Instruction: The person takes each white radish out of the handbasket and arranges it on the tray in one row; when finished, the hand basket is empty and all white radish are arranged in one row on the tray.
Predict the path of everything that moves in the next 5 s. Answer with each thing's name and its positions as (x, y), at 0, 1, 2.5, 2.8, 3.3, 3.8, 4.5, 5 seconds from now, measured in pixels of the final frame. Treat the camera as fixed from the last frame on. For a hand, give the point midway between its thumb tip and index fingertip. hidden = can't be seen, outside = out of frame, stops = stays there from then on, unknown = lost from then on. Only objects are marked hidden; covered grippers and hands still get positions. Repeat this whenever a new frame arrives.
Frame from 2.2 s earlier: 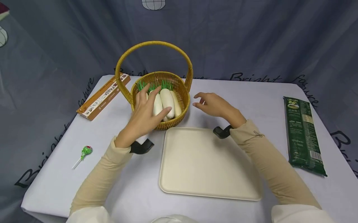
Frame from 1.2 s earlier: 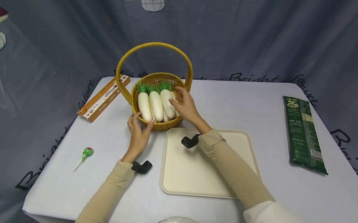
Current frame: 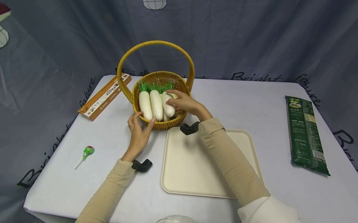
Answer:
white radish: (168, 103) (177, 106) (172, 168) stops
right hand: (169, 96) (181, 101) (177, 166) (177, 166) (185, 150) (186, 110) (171, 91) (165, 94)

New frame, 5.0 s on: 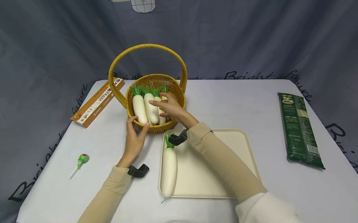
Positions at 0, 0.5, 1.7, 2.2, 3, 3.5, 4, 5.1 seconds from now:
white radish: (151, 108) (152, 108) (151, 109) (151, 109) (151, 108) (151, 108) (151, 106) (168, 118)
right hand: (159, 97) (157, 101) (155, 106) (156, 105) (152, 104) (153, 105) (155, 102) (176, 117)

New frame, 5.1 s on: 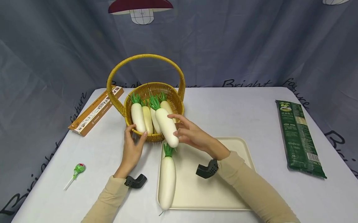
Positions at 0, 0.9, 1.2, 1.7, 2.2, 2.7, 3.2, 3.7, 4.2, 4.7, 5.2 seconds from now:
white radish: (166, 126) (188, 175) (186, 178) (181, 179) stops
right hand: (175, 125) (194, 179) (190, 183) (187, 186) (190, 182) (194, 156) (182, 119) (173, 99) (167, 96) (166, 100) (164, 103)

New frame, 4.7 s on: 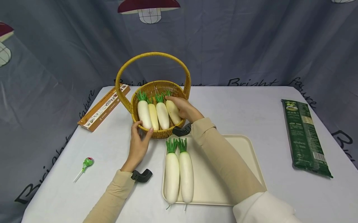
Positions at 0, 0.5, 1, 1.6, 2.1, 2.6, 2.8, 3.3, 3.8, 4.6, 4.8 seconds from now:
yellowish white radish: (173, 111) (170, 112) (170, 110) (168, 109) (168, 108) (169, 107) (169, 107) (175, 109) (202, 134) (205, 174) (205, 174)
right hand: (172, 98) (169, 101) (170, 103) (169, 104) (171, 102) (173, 101) (174, 101) (180, 104) (209, 129) (210, 170) (209, 170)

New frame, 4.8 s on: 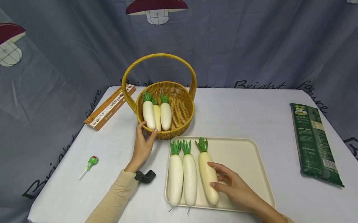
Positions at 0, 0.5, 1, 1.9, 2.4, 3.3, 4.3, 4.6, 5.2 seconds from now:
right hand: (213, 174) (209, 175) (206, 172) (204, 111) (184, 97) (173, 98) (170, 110) (168, 109) (163, 112)

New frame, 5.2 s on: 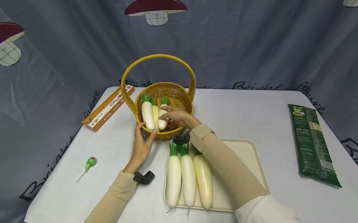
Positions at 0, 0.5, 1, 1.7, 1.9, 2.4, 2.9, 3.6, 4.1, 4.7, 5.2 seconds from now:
white radish: (163, 116) (162, 116) (162, 114) (200, 134) (211, 144) (223, 165) (219, 177) stops
right hand: (162, 113) (161, 112) (163, 110) (203, 131) (214, 142) (225, 165) (223, 172) (223, 167) (222, 155) (206, 128) (182, 110)

